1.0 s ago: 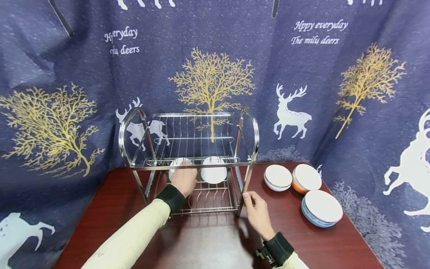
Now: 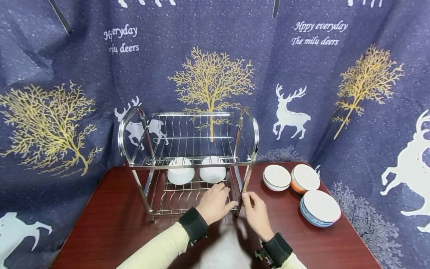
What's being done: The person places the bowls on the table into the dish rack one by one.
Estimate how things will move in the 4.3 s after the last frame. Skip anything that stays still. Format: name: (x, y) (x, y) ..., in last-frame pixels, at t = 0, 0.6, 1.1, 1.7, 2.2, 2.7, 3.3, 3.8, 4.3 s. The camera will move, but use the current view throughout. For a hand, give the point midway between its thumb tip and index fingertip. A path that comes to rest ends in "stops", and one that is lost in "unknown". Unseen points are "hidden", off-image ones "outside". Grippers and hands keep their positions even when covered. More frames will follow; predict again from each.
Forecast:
pale gray-blue bowl with white interior: (322, 206) (322, 206) (322, 206) (322, 206) (322, 206) (318, 204) (320, 201) (314, 195) (291, 201)
left hand: (232, 198) (243, 197) (243, 194) (243, 195) (243, 196) (243, 196) (243, 196) (243, 196) (239, 200)
right hand: (242, 196) (244, 195) (253, 195) (303, 193) (334, 206) (341, 207) (344, 200) (337, 191) (309, 192)

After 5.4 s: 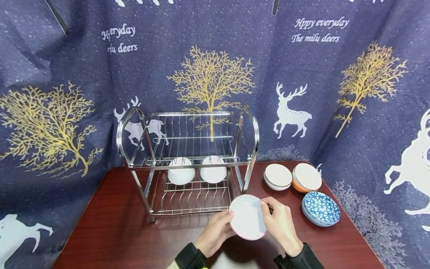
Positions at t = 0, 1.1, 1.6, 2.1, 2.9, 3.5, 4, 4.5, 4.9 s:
pale gray-blue bowl with white interior: (248, 217) (219, 190) stops
left hand: (236, 214) (207, 194) (210, 191) (215, 193) (218, 193) (229, 188) (240, 191) (243, 194) (243, 194)
right hand: (261, 204) (247, 195) (244, 195) (244, 196) (244, 196) (243, 196) (243, 196) (255, 196) (300, 191)

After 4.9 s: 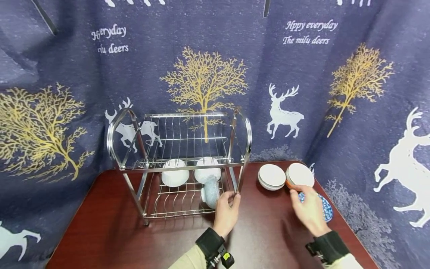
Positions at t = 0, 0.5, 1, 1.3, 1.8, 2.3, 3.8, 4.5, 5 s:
blue and pink patterned bowl: (325, 208) (325, 208) (311, 206) (312, 206) (313, 204) (295, 195) (238, 215) (207, 199) (189, 189)
left hand: (237, 195) (238, 195) (238, 196) (238, 196) (238, 196) (238, 196) (226, 214) (194, 203) (182, 192)
right hand: (293, 190) (330, 200) (331, 210) (335, 205) (336, 202) (314, 190) (253, 204) (243, 192) (238, 195)

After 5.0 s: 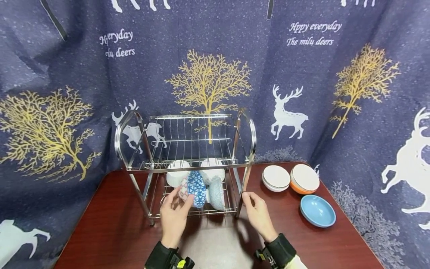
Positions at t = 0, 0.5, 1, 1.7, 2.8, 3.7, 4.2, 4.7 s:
blue and pink patterned bowl: (193, 189) (198, 192) (205, 193) stops
left hand: (186, 193) (196, 195) (205, 197) (207, 195) (225, 193) (239, 194) (241, 195) (243, 197)
right hand: (242, 196) (242, 197) (242, 197) (242, 197) (242, 197) (242, 197) (242, 198) (258, 195)

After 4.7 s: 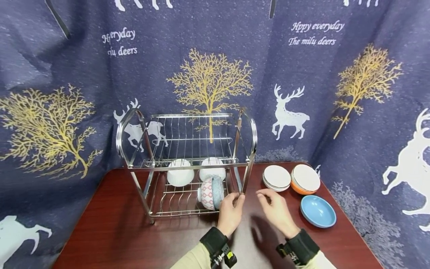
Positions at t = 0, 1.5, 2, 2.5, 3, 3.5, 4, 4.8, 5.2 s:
plain blue bowl: (318, 211) (318, 211) (315, 211) (316, 209) (304, 202) (283, 204) (267, 210) (248, 216) (240, 217)
left hand: (243, 196) (244, 198) (243, 198) (243, 198) (242, 198) (241, 199) (242, 204) (235, 212) (226, 214)
right hand: (259, 194) (331, 205) (333, 214) (334, 211) (321, 199) (298, 196) (279, 199) (261, 203) (252, 204)

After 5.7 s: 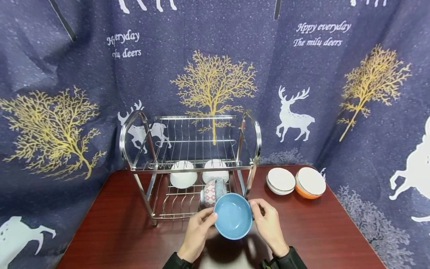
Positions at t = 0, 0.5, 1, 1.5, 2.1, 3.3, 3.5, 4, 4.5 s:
plain blue bowl: (233, 216) (212, 202) (195, 192) (191, 192) (200, 194) (205, 195) stops
left hand: (218, 213) (196, 204) (183, 196) (186, 196) (198, 197) (205, 196) (208, 196) (227, 201) (240, 201)

